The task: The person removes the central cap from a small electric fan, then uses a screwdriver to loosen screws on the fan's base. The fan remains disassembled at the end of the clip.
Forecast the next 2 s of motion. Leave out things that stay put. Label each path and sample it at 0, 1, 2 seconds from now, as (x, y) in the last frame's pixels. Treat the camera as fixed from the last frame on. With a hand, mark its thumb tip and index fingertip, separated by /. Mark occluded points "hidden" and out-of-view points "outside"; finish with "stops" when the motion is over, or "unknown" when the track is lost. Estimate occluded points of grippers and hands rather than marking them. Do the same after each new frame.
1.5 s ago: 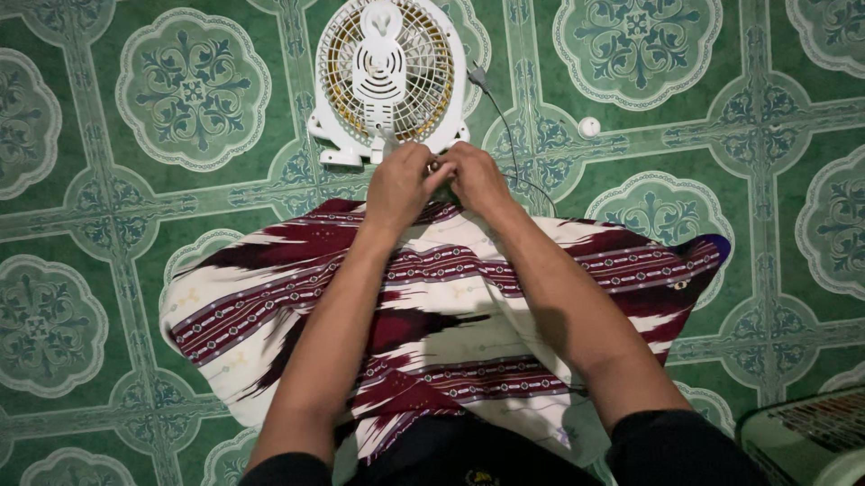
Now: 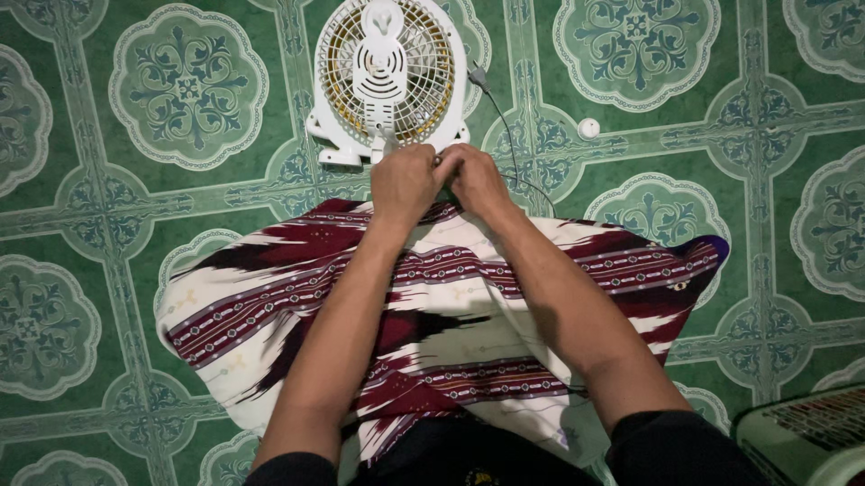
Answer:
left hand: (460, 154)/(429, 166) (448, 158)/(431, 164) (445, 170)/(435, 159)
right hand: (453, 179)/(443, 164) (460, 162)/(449, 154) (446, 181)/(435, 155)

